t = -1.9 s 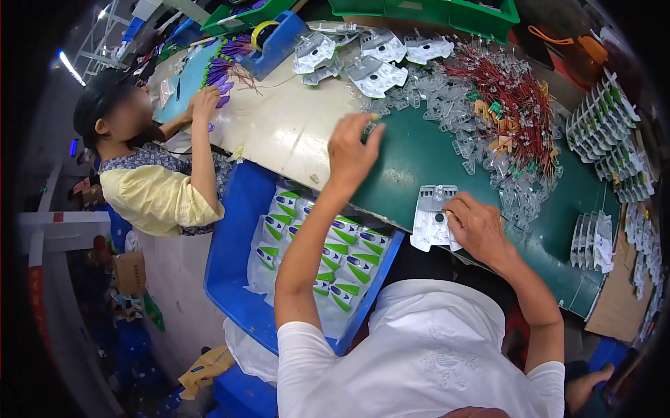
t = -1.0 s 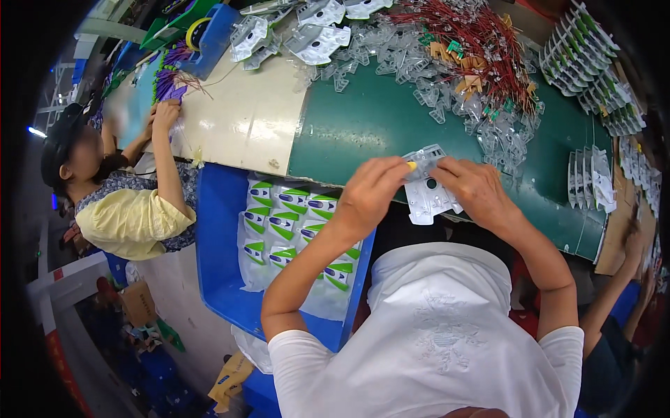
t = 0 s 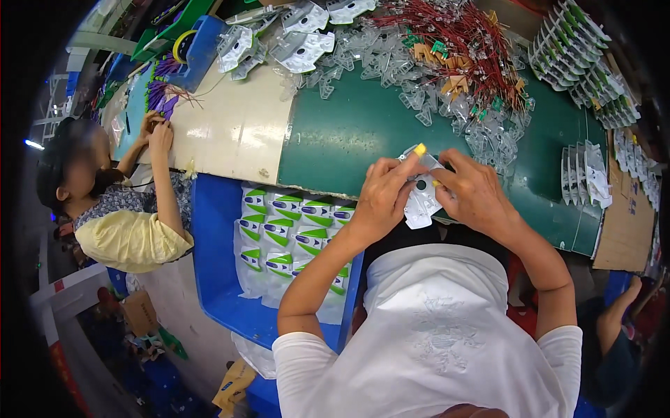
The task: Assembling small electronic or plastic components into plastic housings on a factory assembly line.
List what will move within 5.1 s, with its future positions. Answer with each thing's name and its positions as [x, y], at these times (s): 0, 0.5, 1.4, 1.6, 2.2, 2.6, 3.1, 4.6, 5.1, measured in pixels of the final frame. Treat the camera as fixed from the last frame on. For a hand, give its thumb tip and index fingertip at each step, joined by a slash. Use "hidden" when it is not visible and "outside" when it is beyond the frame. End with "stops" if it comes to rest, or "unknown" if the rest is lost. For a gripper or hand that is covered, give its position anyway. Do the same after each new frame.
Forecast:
white plastic housing: [422, 189] [425, 189] [548, 179] [599, 174] [605, 175] stops
clear plastic lens: [416, 159] [414, 162] [561, 154] [610, 158] [609, 158] [609, 158] [609, 158] hidden hidden
red LED wire with tan board: [433, 184] [417, 199] [547, 229] [562, 228] [597, 223] [596, 217] [597, 176] hidden hidden
red LED wire with tan board: hidden hidden hidden hidden hidden hidden hidden [506, 92] [476, 153]
left hand: [410, 184]/[416, 149] [410, 186]/[424, 145] [403, 171]/[409, 145] [416, 176]/[424, 150] [417, 181]/[424, 161] [413, 179]/[420, 161] [414, 181]/[420, 166] [426, 178]/[424, 163] [439, 168]/[435, 137]
right hand: [444, 187]/[440, 177] [446, 214]/[437, 202] [568, 208]/[575, 199] [609, 205]/[613, 199] [611, 234]/[617, 222] [604, 220]/[607, 216] [603, 196]/[605, 181] [518, 88]/[512, 77] [490, 160]/[485, 150]

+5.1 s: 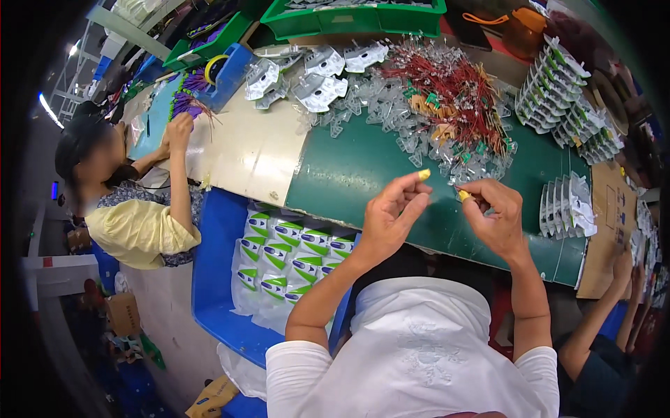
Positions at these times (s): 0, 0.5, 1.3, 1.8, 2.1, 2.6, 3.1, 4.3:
white plastic housing: [319, 92] [319, 92] [319, 92] [333, 95] [400, 206] [403, 210] [411, 215] [419, 219]
clear plastic lens: hidden hidden hidden hidden hidden hidden [353, 152] [416, 195]
red LED wire with tan board: [456, 189] [438, 195] [425, 192] [455, 192] [427, 200] [414, 201] [419, 206] [425, 214]
left hand: [424, 201]/[423, 176] [429, 200]/[431, 188] [419, 180]/[421, 166] [332, 115]/[333, 106] [391, 231]/[397, 219] [374, 173]/[365, 163] [361, 164]/[357, 152] [406, 216]/[410, 199]
right hand: [469, 196]/[464, 187] [446, 203]/[441, 189] [437, 192]/[434, 189] [455, 196]/[452, 191] [437, 206]/[435, 197] [425, 215]/[419, 207] [435, 222]/[424, 211] [433, 214]/[434, 204]

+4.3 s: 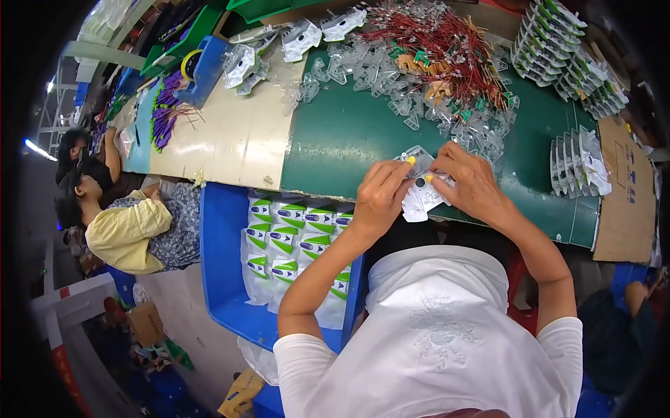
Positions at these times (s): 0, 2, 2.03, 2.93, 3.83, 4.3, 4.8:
white plastic housing: [423, 186] [591, 159] [590, 158] [602, 159] stops
clear plastic lens: [417, 160] [590, 139] [589, 138] hidden hidden hidden hidden
red LED wire with tan board: [429, 180] [594, 180] [594, 179] hidden hidden hidden hidden
red LED wire with green board: hidden hidden hidden [471, 71] [452, 169] [443, 171] [441, 178]
left hand: [409, 184]/[411, 165] [415, 177]/[421, 162] [414, 177]/[420, 163] [423, 180]/[428, 171] [418, 157]/[420, 133] [435, 175]/[434, 161] [437, 187]/[435, 171]
right hand: [437, 178]/[438, 168] [611, 185]/[614, 179] [611, 184]/[613, 177] [477, 71]/[478, 70] [479, 195]/[478, 191] [453, 185]/[451, 165] [448, 185]/[445, 178]

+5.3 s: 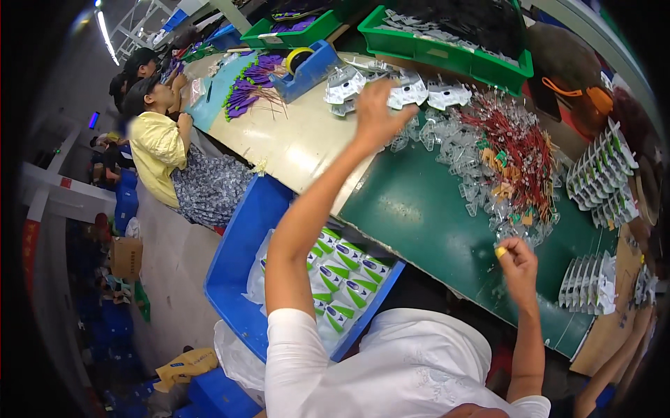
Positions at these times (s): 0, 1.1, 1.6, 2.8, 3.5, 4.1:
white plastic housing: [405, 91] [381, 213] stops
white plastic housing: hidden hidden [433, 171] [474, 267] [474, 274] [473, 277]
white plastic housing: [343, 86] [338, 99] [361, 149] stops
white plastic housing: [347, 106] [385, 101] [424, 113] [394, 111] stops
clear plastic lens: hidden hidden hidden hidden [473, 216] [477, 254]
red LED wire with green board: [496, 247] [477, 256] [478, 256] [480, 261] [481, 265] [477, 267]
left hand: [415, 116]/[396, 88] [384, 75]/[361, 69] [433, 133]/[420, 108] [439, 289]/[448, 288] [461, 228]/[463, 217] [457, 271]/[465, 262]
right hand: [497, 251]/[496, 249] [478, 265]/[478, 264] [478, 267]/[478, 264] [474, 273]/[478, 269] [482, 280]/[476, 267] [479, 270]/[481, 266]

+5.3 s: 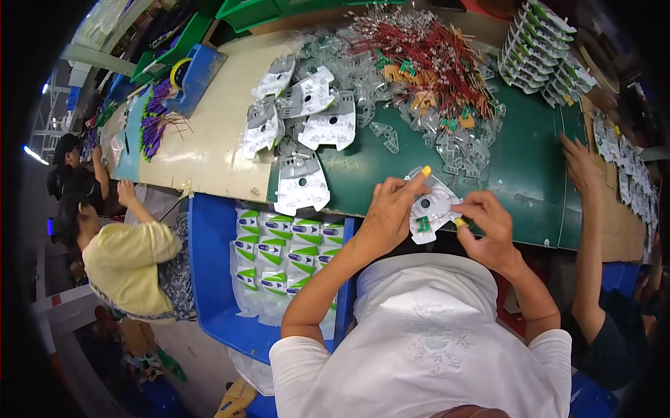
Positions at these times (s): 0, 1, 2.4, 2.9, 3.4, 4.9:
white plastic housing: [429, 206] [535, 172] stops
white plastic housing: [329, 122] [376, 152] [410, 199] [410, 199] [418, 207] [425, 211]
clear plastic lens: [418, 179] [533, 155] stops
clear plastic lens: [385, 136] [385, 136] [385, 136] [385, 136] [385, 136] [418, 189]
red LED wire with green board: [424, 223] [533, 178] [524, 184] stops
red LED wire with green board: hidden hidden [451, 207] [447, 177] [425, 198] [431, 211]
left hand: [409, 204]/[425, 171] [372, 181]/[379, 165] [442, 214]/[440, 200] [421, 171]/[417, 160] [400, 199]/[398, 190] [411, 215]/[415, 195]
right hand: [463, 222]/[458, 208] [526, 187]/[530, 176] [453, 217]/[451, 208] [455, 188]/[452, 183] [433, 208]/[434, 200] [441, 215]/[442, 201]

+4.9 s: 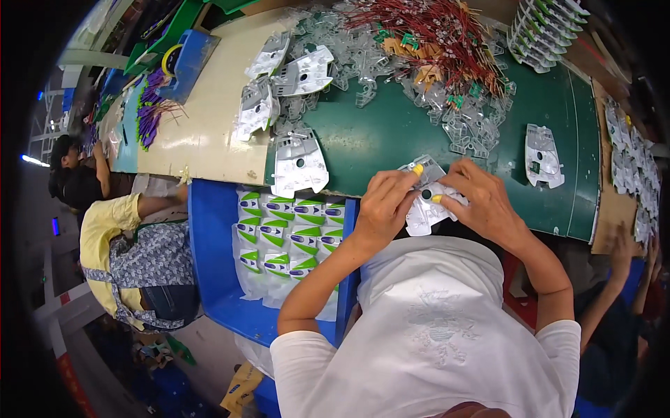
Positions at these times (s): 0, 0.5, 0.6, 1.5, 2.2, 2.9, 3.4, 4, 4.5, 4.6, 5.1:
white plastic housing: [299, 163] [299, 163] [299, 163] [301, 159] [407, 157] [408, 157] [407, 155] [407, 155] [407, 155] [407, 155] [412, 160]
white plastic housing: [428, 195] [429, 197] [432, 197] [559, 168] stops
clear plastic lens: [421, 170] [420, 169] [421, 170] [557, 147] stops
red LED wire with green board: [435, 195] [443, 233] [428, 201] [553, 175] stops
red LED wire with circuit board: hidden hidden hidden hidden [483, 83] [508, 103] [464, 166] [443, 169] [420, 197] [419, 203] [416, 152]
left hand: [414, 197]/[419, 176] [411, 199]/[434, 162] [411, 198]/[433, 160] [330, 191]/[319, 160] [425, 200]/[426, 173] [432, 202]/[434, 181] [428, 160]/[434, 143] [432, 178]/[428, 160] [417, 208]/[422, 185] [405, 208]/[401, 171] [415, 199]/[407, 174]
right hand: [446, 198]/[447, 182] [458, 216]/[446, 206] [459, 217]/[447, 205] [562, 196]/[565, 189] [492, 93]/[491, 84] [516, 119]/[515, 109] [499, 186]/[498, 175] [453, 178]/[451, 169] [433, 205]/[428, 200] [435, 200]/[430, 195] [425, 161]/[426, 154]

